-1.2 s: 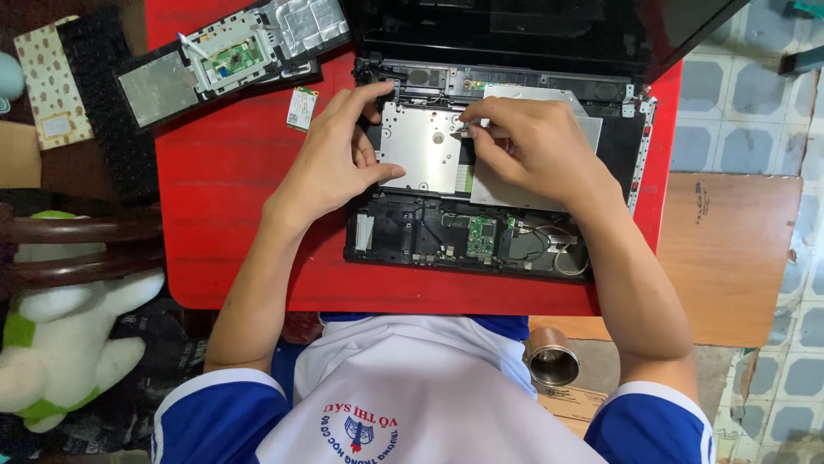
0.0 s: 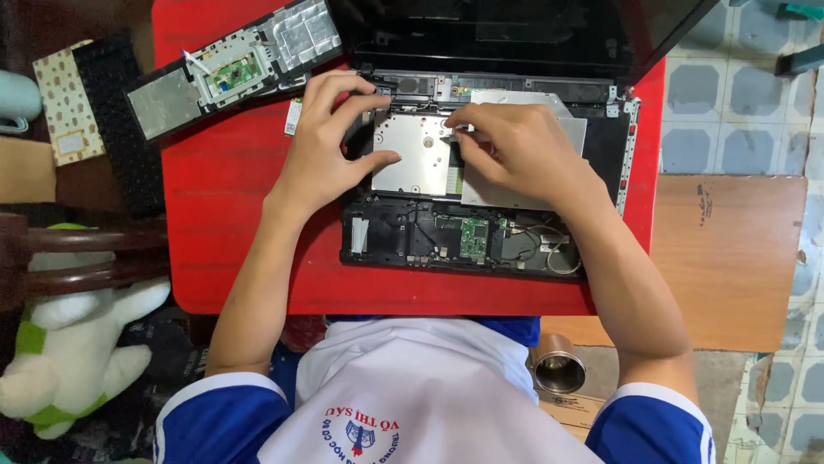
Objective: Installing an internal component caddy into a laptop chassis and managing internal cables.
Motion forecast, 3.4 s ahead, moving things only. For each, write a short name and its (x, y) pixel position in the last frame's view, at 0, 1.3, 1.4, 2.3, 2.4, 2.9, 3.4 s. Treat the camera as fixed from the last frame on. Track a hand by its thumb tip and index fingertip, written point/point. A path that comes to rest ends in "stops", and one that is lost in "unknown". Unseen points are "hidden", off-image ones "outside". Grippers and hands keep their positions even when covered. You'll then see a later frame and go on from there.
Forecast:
left hand: (403, 155)/(388, 101) (396, 154)/(391, 117) (394, 152)/(389, 114) (395, 155)/(389, 119) (395, 158)/(388, 118) (396, 157)/(390, 127) (394, 135)/(399, 124)
right hand: (461, 136)/(455, 127) (468, 122)/(455, 114) (468, 125)/(455, 112) (466, 130)/(458, 94) (464, 129)/(455, 94) (465, 121)/(457, 96) (474, 108)/(469, 96)

